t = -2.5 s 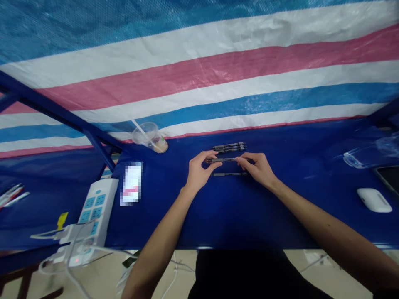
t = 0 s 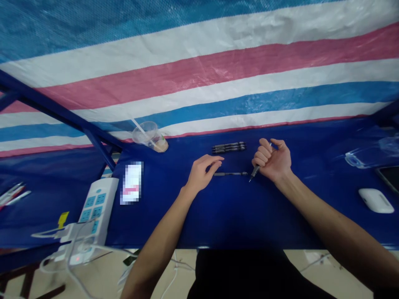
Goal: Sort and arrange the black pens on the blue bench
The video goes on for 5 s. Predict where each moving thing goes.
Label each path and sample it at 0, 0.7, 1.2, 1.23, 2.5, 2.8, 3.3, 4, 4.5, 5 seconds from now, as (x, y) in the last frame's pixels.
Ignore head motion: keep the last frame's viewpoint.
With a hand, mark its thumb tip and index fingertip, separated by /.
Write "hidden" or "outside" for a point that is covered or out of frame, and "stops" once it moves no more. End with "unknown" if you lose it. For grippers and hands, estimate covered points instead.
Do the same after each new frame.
black pen: (261, 161) (261, 159) (261, 159) (261, 159) (229, 155) stops
black pen: (231, 174) (231, 174) (231, 174) (231, 174) (231, 174) (231, 174) (231, 174) (230, 169) (232, 167) (228, 163)
left hand: (220, 163)/(225, 160) (221, 163)/(225, 160) (221, 163)/(226, 161) (221, 163)/(226, 161) (215, 157)/(214, 157) (214, 156)/(215, 155) (223, 165)/(222, 164) (229, 171)/(225, 167) (224, 163)/(218, 175) (223, 165)/(222, 164)
right hand: (271, 142)/(273, 151) (271, 142)/(274, 151) (273, 138)/(274, 150) (273, 138)/(273, 150) (242, 160)/(242, 146) (244, 155)/(237, 154) (243, 154)/(238, 154) (232, 171)/(231, 170) (233, 169)/(230, 169) (237, 165)/(227, 161)

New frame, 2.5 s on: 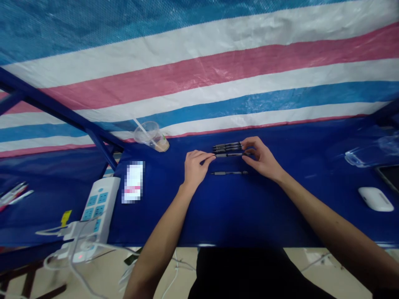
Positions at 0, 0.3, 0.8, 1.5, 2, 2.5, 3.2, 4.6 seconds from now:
black pen: (230, 173) (230, 173) (230, 173) (230, 168) (232, 166) (229, 162) (231, 162) (231, 164)
left hand: (215, 157)/(214, 156) (214, 156)/(215, 155) (224, 164)/(222, 163) (229, 170)/(226, 167) (224, 162)/(219, 174) (224, 164)/(222, 163) (224, 165)/(226, 164) (228, 169)/(228, 164)
right hand: (242, 159)/(242, 145) (244, 154)/(238, 153) (243, 153)/(238, 153) (232, 170)/(232, 169) (234, 168)/(230, 168) (237, 164)/(227, 160) (235, 165)/(229, 162) (234, 167)/(228, 164)

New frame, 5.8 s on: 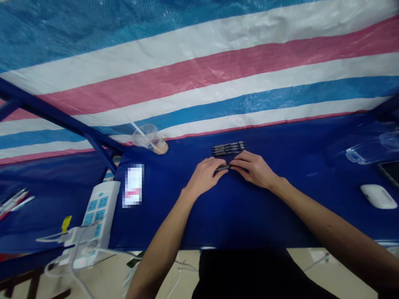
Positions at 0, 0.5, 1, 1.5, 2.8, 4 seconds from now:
black pen: (231, 166) (230, 162) (228, 155) (228, 155) (230, 163) (229, 164)
left hand: (229, 171)/(227, 165) (224, 165)/(224, 166) (216, 158)/(217, 155) (215, 158)/(217, 155) (226, 166)/(227, 162) (225, 165)/(223, 164)
right hand: (234, 168)/(227, 166) (235, 163)/(229, 162) (242, 154)/(236, 153) (242, 154)/(237, 153) (232, 164)/(230, 163) (230, 165)/(230, 164)

